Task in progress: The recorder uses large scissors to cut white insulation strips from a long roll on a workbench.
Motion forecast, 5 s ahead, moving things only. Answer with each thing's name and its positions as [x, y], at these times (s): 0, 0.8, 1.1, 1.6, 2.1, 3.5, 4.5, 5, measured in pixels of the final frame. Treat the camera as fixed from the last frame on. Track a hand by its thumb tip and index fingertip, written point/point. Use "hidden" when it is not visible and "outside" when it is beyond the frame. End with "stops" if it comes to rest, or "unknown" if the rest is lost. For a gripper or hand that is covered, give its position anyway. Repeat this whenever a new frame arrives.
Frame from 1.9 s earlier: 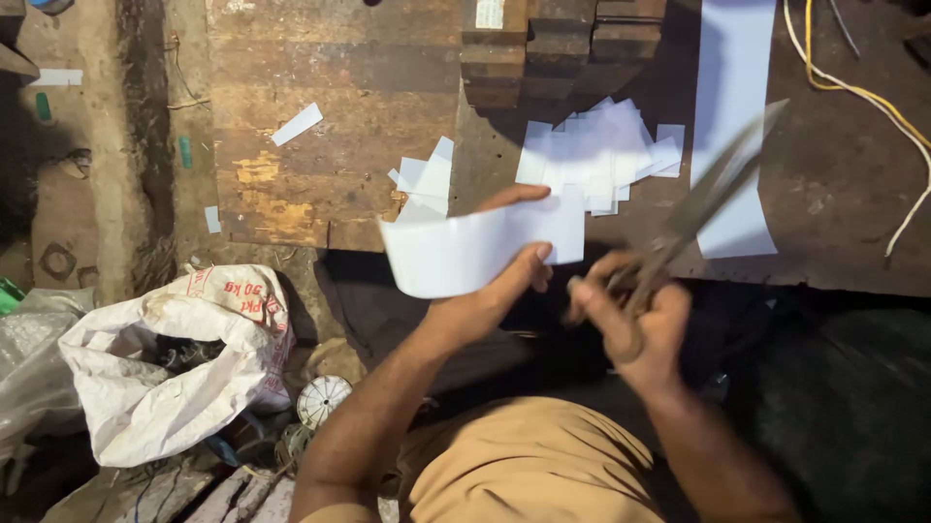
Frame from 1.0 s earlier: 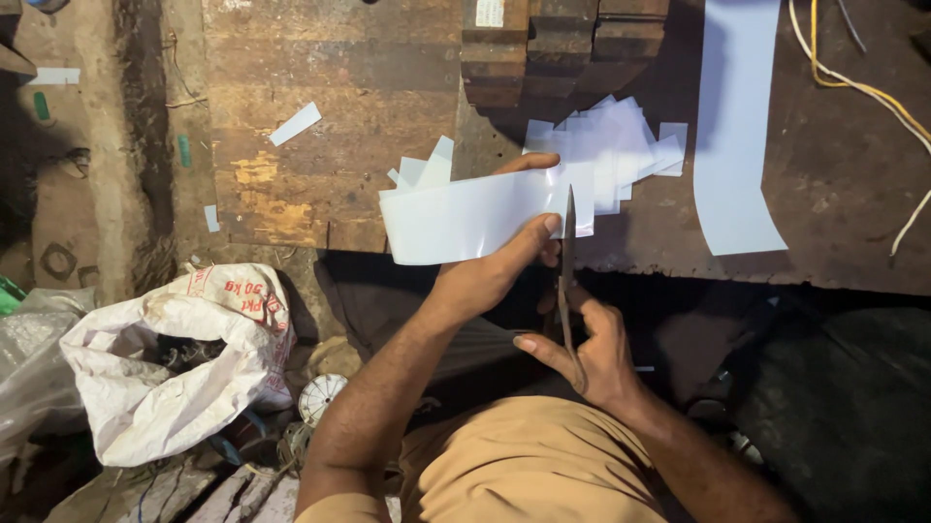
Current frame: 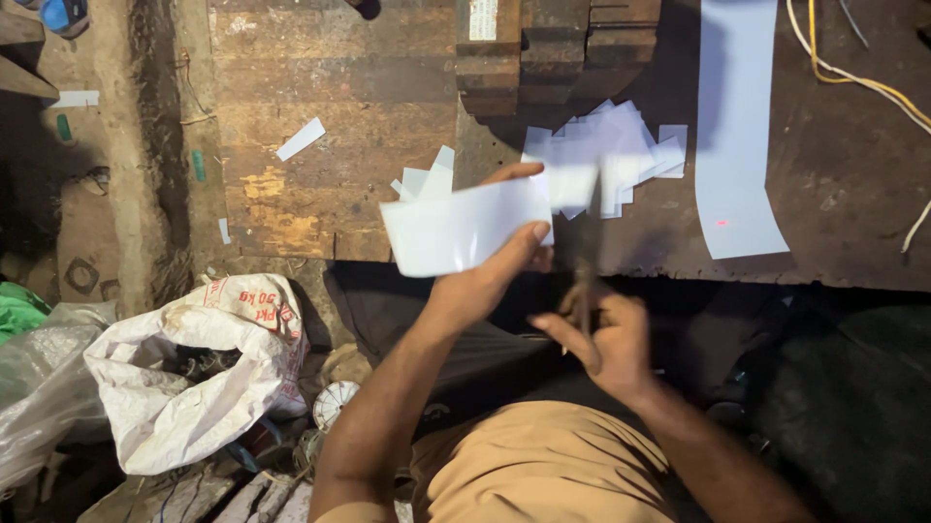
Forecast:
large metal scissors: [588, 261] [728, 196] [699, 224] [578, 287] [577, 283] [711, 228] [571, 305] [568, 287]
white insulation strip: [467, 227] [492, 277] [485, 250] [491, 225] [491, 223] [494, 301] [486, 223] [488, 222]
left hand: [544, 227]/[536, 168] [559, 282]/[563, 227] [555, 251]/[552, 193] [563, 226]/[561, 168] [565, 224]/[560, 168] [577, 302]/[582, 248] [554, 222]/[547, 163] [559, 224]/[552, 164]
right hand: [537, 324]/[560, 324] [603, 256]/[626, 235] [606, 281]/[618, 265] [532, 350]/[555, 322] [532, 342]/[556, 315] [592, 276]/[613, 256] [529, 367]/[547, 328] [525, 349]/[549, 315]

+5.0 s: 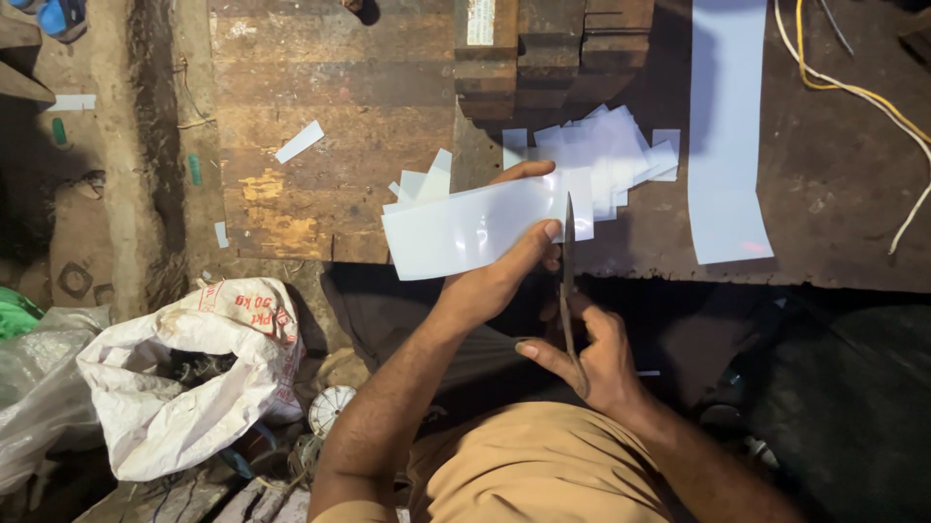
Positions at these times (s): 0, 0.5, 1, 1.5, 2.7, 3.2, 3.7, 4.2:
large metal scissors: [566, 291] [569, 273] [567, 267] [691, 243] [569, 310] [568, 288] [569, 281] [568, 271]
white insulation strip: [486, 227] [487, 221] [473, 216] [472, 282] [490, 227] [495, 225] [496, 222] [482, 222]
left hand: [556, 229]/[549, 170] [557, 223]/[550, 163] [555, 214]/[547, 159] [553, 279]/[552, 223] [549, 226]/[543, 169] [556, 222]/[549, 166] stops
right hand: [523, 352]/[548, 319] [530, 337]/[564, 338] [528, 331]/[557, 329] [585, 294]/[601, 271] [532, 376]/[551, 341] [525, 351]/[553, 320] [531, 341]/[570, 340] [528, 335]/[565, 335]

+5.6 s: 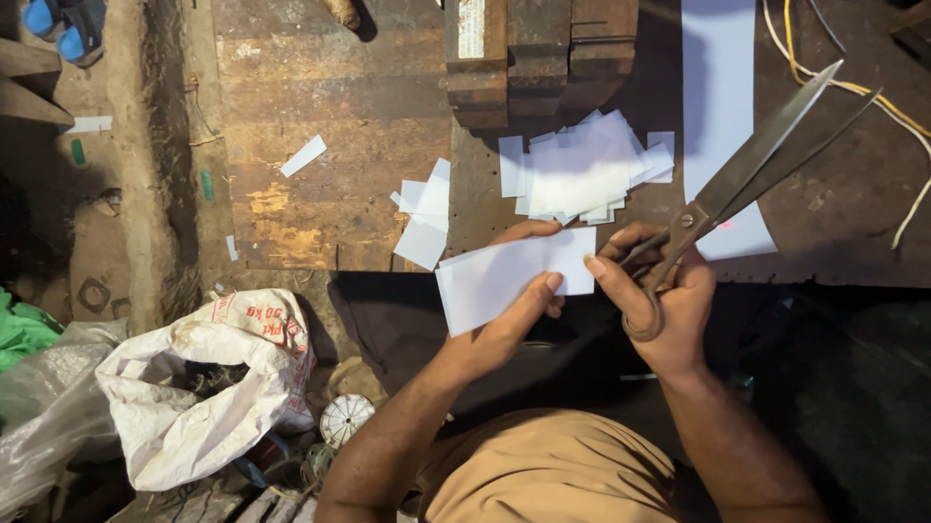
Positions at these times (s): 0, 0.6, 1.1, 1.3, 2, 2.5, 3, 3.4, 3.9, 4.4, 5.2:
large metal scissors: [710, 208] [571, 304] [570, 292] [568, 288] [571, 275] [690, 253] [707, 216] [705, 217] [571, 314] [573, 296] [570, 287]
white insulation strip: [514, 276] [515, 228] [516, 224] [515, 223] [501, 220] [501, 287] [535, 286] [532, 272] [528, 222] stops
left hand: [556, 279]/[555, 229] [557, 230]/[552, 176] [558, 225]/[549, 172] [556, 224]/[548, 171] [554, 220]/[546, 168] [551, 291]/[549, 239] [559, 300]/[558, 249] [555, 282]/[554, 232] [552, 231]/[545, 179] [557, 229]/[549, 177] [554, 225]/[547, 171]
right hand: [596, 263]/[613, 248] [527, 367]/[549, 319] [526, 350]/[552, 323] [528, 344]/[553, 325] [532, 334]/[566, 338] [586, 296]/[604, 276] [598, 273]/[618, 253] [597, 271]/[618, 249] [537, 384]/[556, 355] [531, 361]/[554, 329] [532, 343]/[569, 346]

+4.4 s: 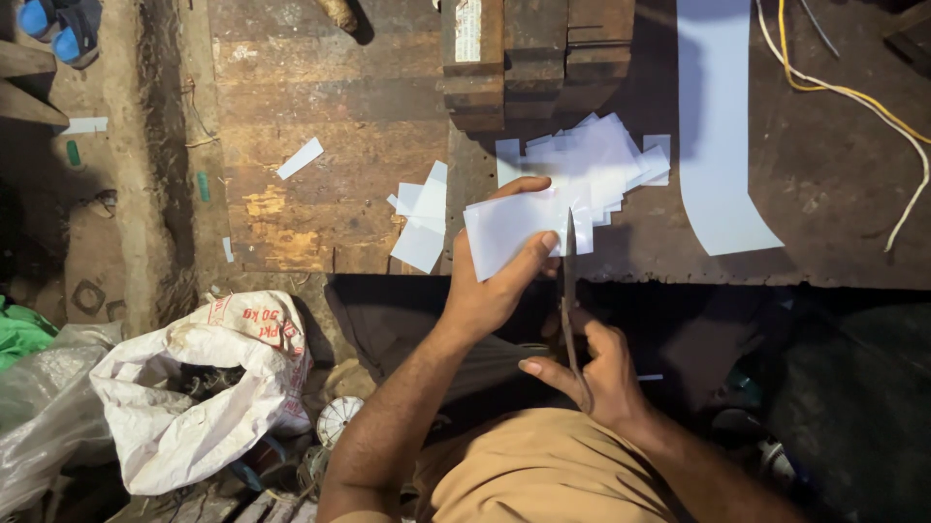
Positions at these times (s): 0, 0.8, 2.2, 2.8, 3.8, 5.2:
large metal scissors: [569, 302] [566, 293] [705, 219] [586, 306] [568, 295] [696, 234]
white insulation strip: [527, 230] [525, 224] [546, 281] [528, 224] [540, 217] [544, 279]
left hand: [552, 237]/[545, 185] [550, 233]/[542, 179] [553, 298]/[552, 245] [538, 237]/[531, 185] [552, 232]/[544, 181] [566, 296]/[568, 243]
right hand: [527, 368]/[550, 335] [529, 350]/[565, 352] [594, 272]/[612, 259] [549, 366]/[563, 341] [532, 353]/[556, 345] [587, 284]/[606, 261]

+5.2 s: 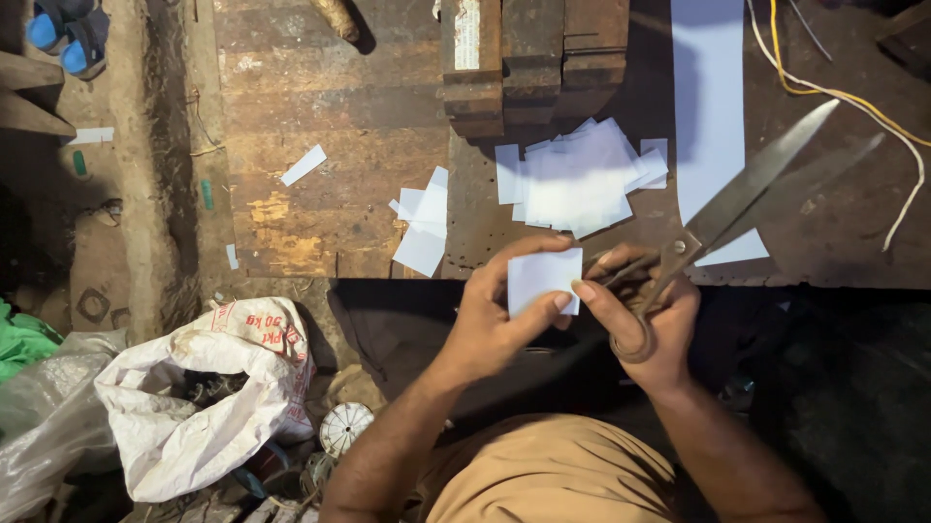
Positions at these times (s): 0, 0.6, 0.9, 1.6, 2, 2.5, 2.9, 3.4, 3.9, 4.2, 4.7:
large metal scissors: [695, 237] [691, 220] [690, 218] [597, 306] [565, 307] [566, 304] [566, 302] [565, 295] [565, 283] [567, 275] [687, 234]
white insulation strip: [544, 282] [548, 280] [547, 277] [539, 228] [548, 225] [551, 224] [553, 224] [546, 219] [537, 216] [536, 215] [546, 271]
left hand: [566, 299]/[568, 246] [551, 297]/[548, 246] [549, 295]/[548, 242] [540, 244]/[534, 189] [553, 241]/[548, 187] [555, 240]/[547, 184] [556, 240]/[546, 184] [553, 235]/[545, 180] [553, 230]/[544, 173] [553, 230]/[544, 173] [562, 290]/[559, 236]
right hand: [587, 287]/[606, 264] [584, 277]/[602, 259] [582, 273]/[598, 260] [559, 362]/[572, 337] [525, 368]/[549, 337] [528, 366]/[555, 335] [529, 362]/[552, 335] [530, 351]/[561, 351] [530, 341]/[572, 349] [533, 334]/[562, 338] [583, 282]/[601, 262]

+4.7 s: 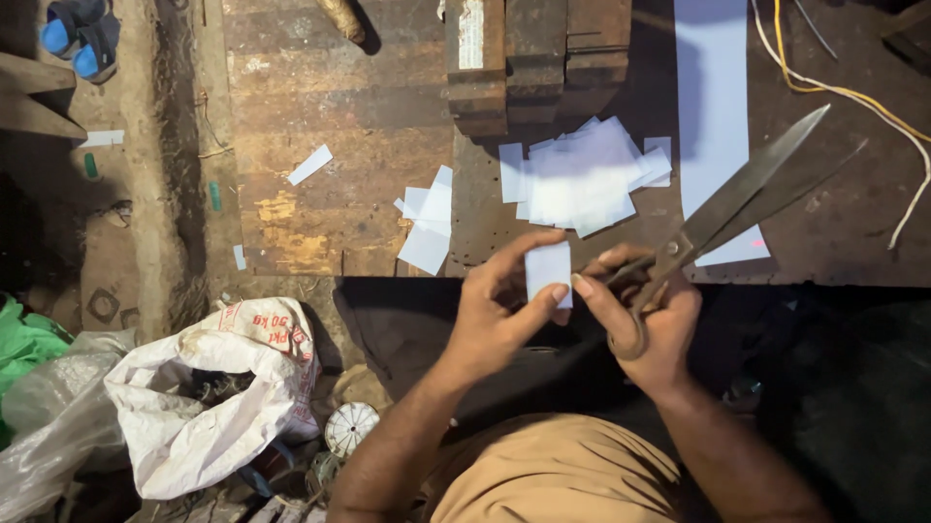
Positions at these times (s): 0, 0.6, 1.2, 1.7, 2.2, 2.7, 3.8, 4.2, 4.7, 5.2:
large metal scissors: [689, 237] [645, 218] [633, 231] [681, 227] [643, 202] [689, 254] [579, 323] [578, 318] [580, 312] [597, 309]
white insulation strip: [548, 273] [565, 300] [572, 307] [578, 293] [576, 302] [560, 267] [557, 236] [558, 238] [561, 247] [564, 216]
left hand: [564, 292]/[562, 238] [558, 297]/[566, 267] [562, 313]/[568, 280] [562, 295]/[562, 277] [572, 312]/[571, 263] [560, 278]/[556, 229] [560, 246]/[552, 197] [562, 250]/[554, 200] [569, 259]/[561, 209] [572, 234]/[564, 178]
right hand: [586, 284]/[604, 264] [580, 295]/[591, 272] [587, 302]/[600, 278] [589, 284]/[606, 265] [584, 293]/[599, 265] [600, 301]/[613, 284] [545, 374]/[564, 371] [545, 370]/[574, 369] stops

